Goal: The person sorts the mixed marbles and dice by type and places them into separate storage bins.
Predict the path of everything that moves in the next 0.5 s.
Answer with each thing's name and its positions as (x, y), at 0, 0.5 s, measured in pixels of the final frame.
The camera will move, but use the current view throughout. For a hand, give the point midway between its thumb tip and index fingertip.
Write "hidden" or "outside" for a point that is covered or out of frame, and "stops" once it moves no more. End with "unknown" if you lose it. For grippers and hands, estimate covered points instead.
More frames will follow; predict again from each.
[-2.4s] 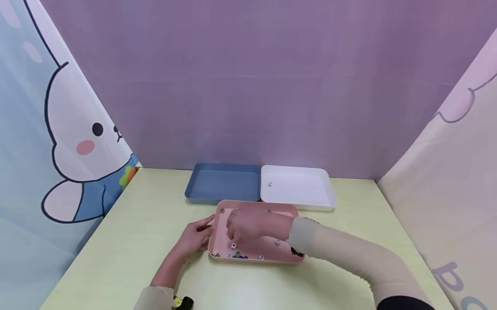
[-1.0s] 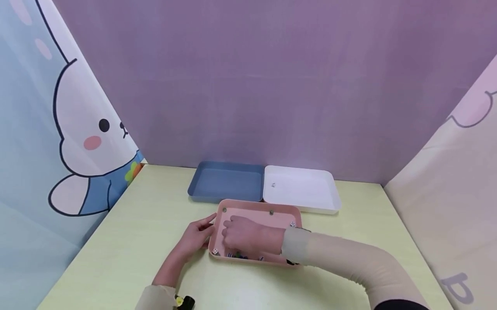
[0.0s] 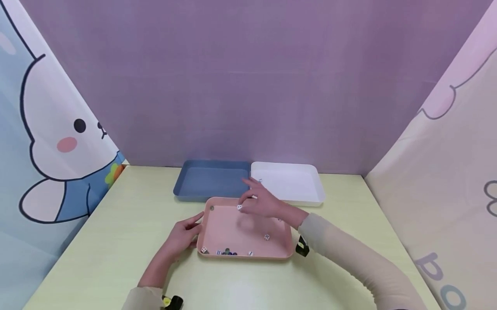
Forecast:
small white die: (239, 208) (256, 186)
right hand: (238, 209) (254, 188)

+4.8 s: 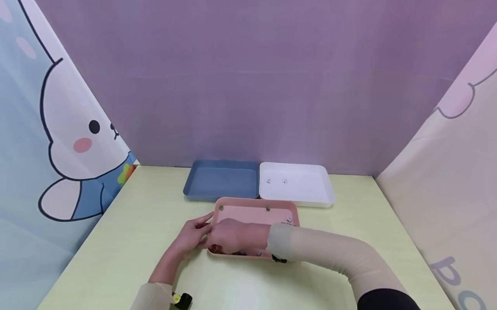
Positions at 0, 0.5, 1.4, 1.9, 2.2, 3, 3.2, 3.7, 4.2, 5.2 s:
small white die: hidden hidden (226, 245) (242, 216) (253, 199) (284, 176) (289, 173) (294, 172) (294, 171) hidden
right hand: (213, 250) (216, 249) (224, 247) (241, 219) (251, 202) (283, 178) (288, 175) (293, 174) (292, 172) (279, 182)

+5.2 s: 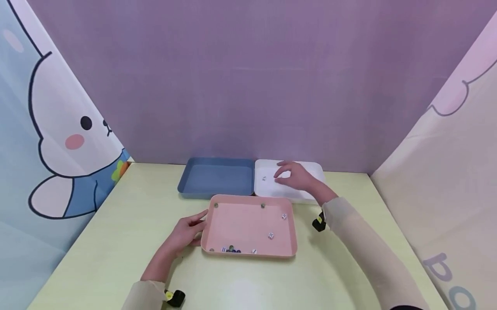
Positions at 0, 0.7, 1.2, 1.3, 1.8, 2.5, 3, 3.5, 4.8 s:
small white die: (224, 250) (224, 250) hidden hidden hidden (227, 243) (228, 227) (234, 210) (270, 178)
right hand: (274, 180) (231, 234) (225, 251) (224, 251) (221, 250) (223, 244) (225, 230) (231, 212) (269, 179)

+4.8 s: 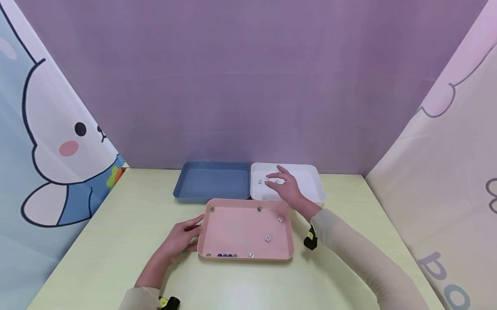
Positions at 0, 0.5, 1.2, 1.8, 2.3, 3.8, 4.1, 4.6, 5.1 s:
small white die: (266, 179) (278, 174) (287, 174) stops
small white die: (251, 255) (251, 255) (251, 255) (251, 255) (251, 255) hidden hidden (246, 247) (248, 220)
right hand: (266, 180) (277, 176) (286, 175) (286, 173) (278, 174) (246, 257) (247, 256) (246, 247) (247, 222)

